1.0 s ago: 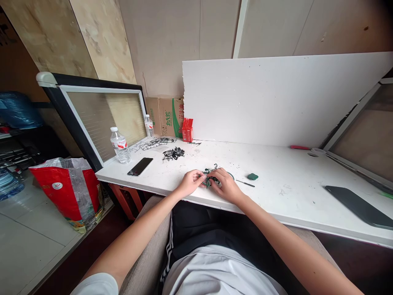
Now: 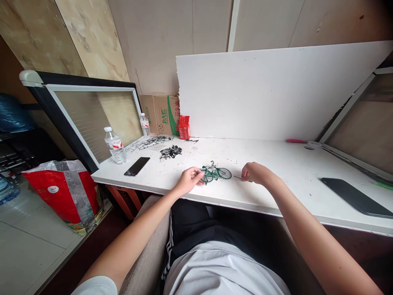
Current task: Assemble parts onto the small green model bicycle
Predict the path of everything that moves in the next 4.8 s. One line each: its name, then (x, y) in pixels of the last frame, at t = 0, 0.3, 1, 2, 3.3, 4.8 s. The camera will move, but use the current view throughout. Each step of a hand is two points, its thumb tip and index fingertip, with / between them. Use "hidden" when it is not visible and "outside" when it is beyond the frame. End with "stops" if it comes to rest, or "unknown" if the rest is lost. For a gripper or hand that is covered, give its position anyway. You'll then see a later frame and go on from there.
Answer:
thin black screwdriver: (242, 179) (239, 172) (218, 164) stops
right hand: (240, 177)/(245, 177) (241, 173)/(244, 175) (213, 165)/(212, 169) (214, 166)/(213, 170) stops

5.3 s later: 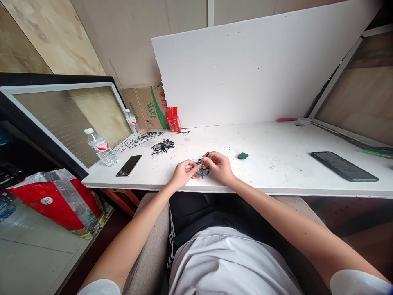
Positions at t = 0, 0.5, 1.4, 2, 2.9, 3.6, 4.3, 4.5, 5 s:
right hand: (204, 158)/(205, 162) (203, 159)/(205, 163) (203, 159)/(204, 162) (203, 160)/(205, 162) (204, 158)/(204, 163) (205, 158)/(202, 155) (205, 158)/(200, 154) (203, 159)/(202, 157) (204, 162)/(207, 161)

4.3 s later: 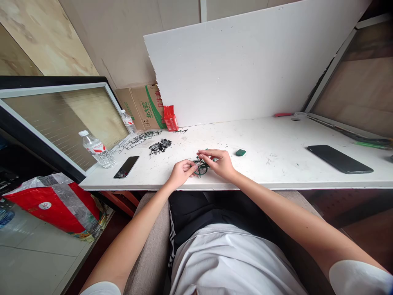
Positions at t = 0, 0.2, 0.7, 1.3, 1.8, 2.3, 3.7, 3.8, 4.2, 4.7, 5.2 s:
right hand: (201, 156)/(197, 153) (200, 157)/(199, 156) (201, 160)/(204, 160) (203, 158)/(199, 162) (199, 162)/(197, 163) (198, 162)/(197, 159) (200, 160)/(195, 158) (199, 160)/(195, 159) (198, 161)/(198, 162) (201, 163)/(195, 159) (200, 159)/(196, 158)

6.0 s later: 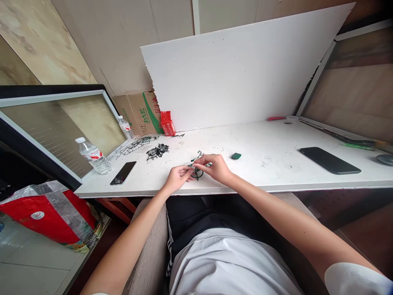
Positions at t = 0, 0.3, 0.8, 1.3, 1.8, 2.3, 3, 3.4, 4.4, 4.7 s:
right hand: (194, 165)/(195, 167) (194, 167)/(198, 167) (193, 167)/(196, 168) (194, 166)/(194, 165) (195, 168)/(189, 164) (195, 164)/(191, 162) (195, 164)/(196, 163) (196, 164)/(193, 161) (199, 162)/(194, 159) (202, 158)/(198, 152)

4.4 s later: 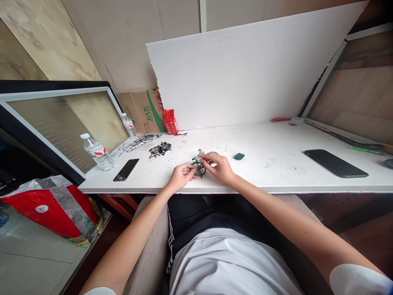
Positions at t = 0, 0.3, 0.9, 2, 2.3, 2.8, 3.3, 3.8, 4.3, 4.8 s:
right hand: (202, 161)/(197, 158) (206, 158)/(202, 151) (205, 160)/(200, 156) (202, 162)/(199, 160) stops

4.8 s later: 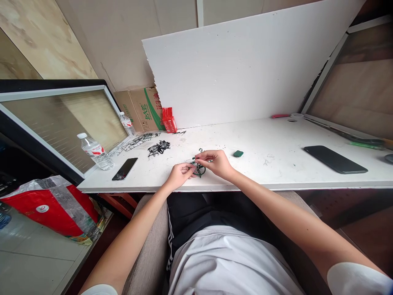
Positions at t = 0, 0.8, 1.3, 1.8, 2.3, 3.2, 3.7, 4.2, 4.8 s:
left hand: (197, 168)/(196, 168) (197, 169)/(196, 169) (197, 168)/(196, 168) (197, 168)/(196, 168) (197, 169)/(196, 168) (197, 168)/(196, 168) (197, 168)/(196, 168) (192, 164)/(192, 164) (192, 170)/(189, 158)
right hand: (196, 162)/(196, 160) (195, 162)/(199, 162) (195, 163)/(199, 163) (196, 161)/(200, 160) (196, 160)/(200, 162) (203, 157)/(200, 155) (207, 163)/(200, 166) (200, 168)/(193, 163) (200, 168)/(193, 159)

